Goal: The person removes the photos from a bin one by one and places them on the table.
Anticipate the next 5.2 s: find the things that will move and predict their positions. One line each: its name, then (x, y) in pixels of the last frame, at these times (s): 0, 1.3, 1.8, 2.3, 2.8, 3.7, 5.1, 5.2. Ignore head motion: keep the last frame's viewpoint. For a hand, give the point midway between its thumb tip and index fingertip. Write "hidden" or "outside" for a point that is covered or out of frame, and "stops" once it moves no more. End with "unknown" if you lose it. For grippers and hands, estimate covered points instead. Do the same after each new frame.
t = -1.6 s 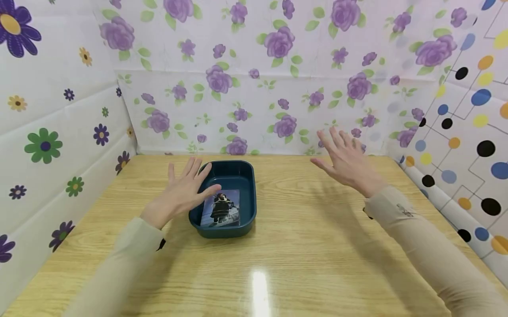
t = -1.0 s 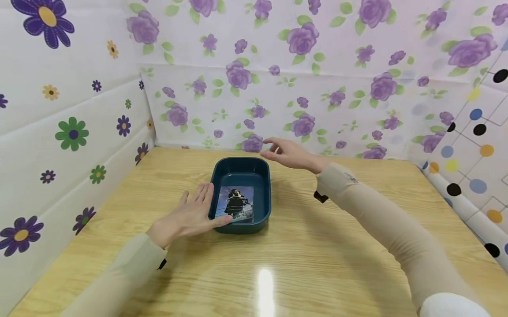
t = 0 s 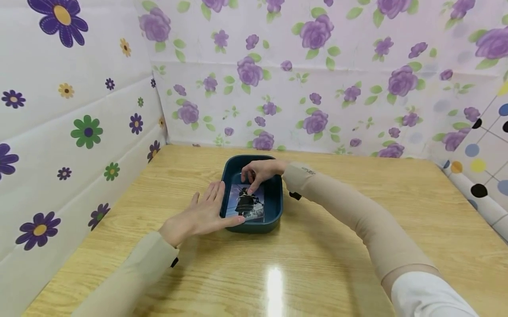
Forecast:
blue photo of a dark-clothed figure: (246, 203) (249, 176) (303, 170) (310, 186) (309, 188) stops
black-and-white photo of a busy scene: hidden (247, 205) (247, 205) (247, 205) (247, 205) (245, 203) (280, 162) (297, 165)
right hand: (242, 186) (249, 159) (300, 155) (305, 173) (298, 169) (243, 187) (283, 147) (297, 149)

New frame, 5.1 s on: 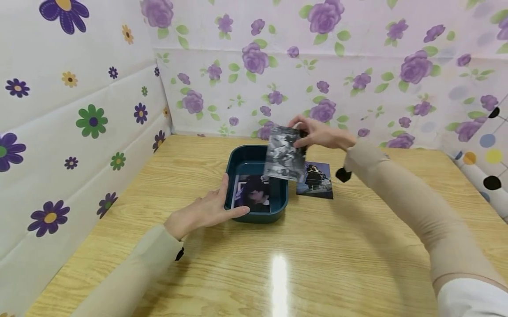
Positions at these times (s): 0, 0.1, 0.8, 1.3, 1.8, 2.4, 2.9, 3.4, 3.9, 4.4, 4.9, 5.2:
black-and-white photo of a busy scene: (286, 154) (304, 156) (355, 182) (355, 184) (359, 178) stops
dark purple portrait photo: (252, 193) (252, 193) (252, 193) (252, 193) (252, 193) (252, 193) (251, 192) (250, 187) (260, 166) (328, 156) (400, 180) (401, 185)
right hand: (289, 139) (303, 140) (346, 167) (345, 169) (310, 146) (255, 163) (249, 180) (248, 175) (259, 150) (326, 141) (387, 162) (389, 169)

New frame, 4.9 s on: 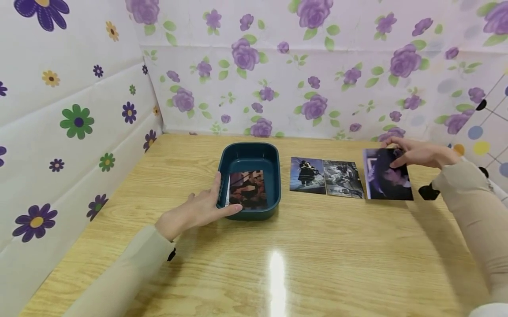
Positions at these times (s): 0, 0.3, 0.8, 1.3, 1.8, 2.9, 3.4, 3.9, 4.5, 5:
reddish-brown photo: (248, 189) (248, 189) (248, 189) (248, 189) (248, 189) (246, 189) (246, 179) (270, 148) (374, 152) (432, 182)
right hand: (378, 157) (380, 163) (371, 168) (352, 148) (283, 140) (247, 179) (242, 164) (271, 135) (369, 138) (419, 164)

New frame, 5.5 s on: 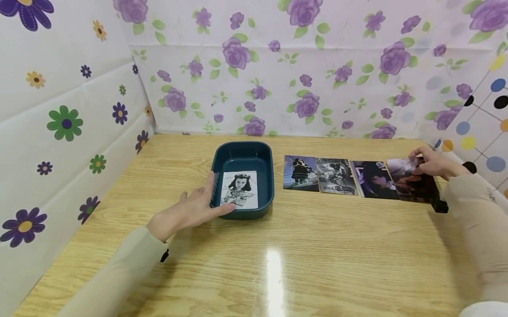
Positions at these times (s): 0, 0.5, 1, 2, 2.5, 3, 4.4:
white photo of a long-haired woman: (240, 190) (240, 190) (240, 190) (240, 190) (232, 191) (235, 188) (305, 216)
right hand: (404, 165) (404, 164) (391, 154) (239, 169) (243, 178) (241, 175) (308, 196)

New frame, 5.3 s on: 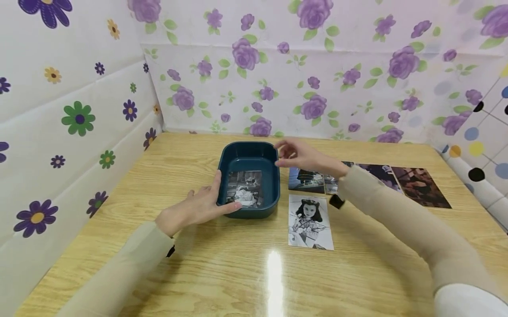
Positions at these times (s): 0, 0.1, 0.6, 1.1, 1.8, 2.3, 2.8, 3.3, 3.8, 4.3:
gray photo of a figure in a white dress: (244, 189) (244, 189) (243, 188) (244, 188) (244, 186) (243, 175) (298, 167) (353, 219) (356, 224) (353, 228)
right hand: (271, 158) (260, 157) (246, 177) (249, 179) (248, 176) (248, 158) (305, 154) (350, 196) (353, 204) (318, 176)

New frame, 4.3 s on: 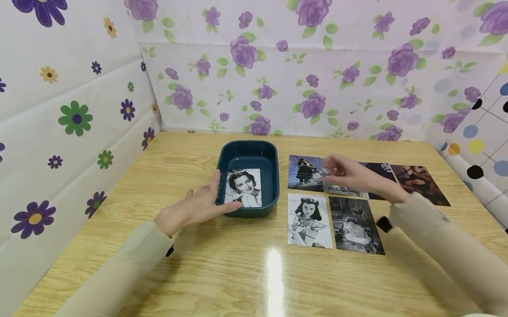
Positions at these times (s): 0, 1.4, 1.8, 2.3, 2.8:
right hand: (317, 174) (248, 178) (246, 175) (247, 163) unknown

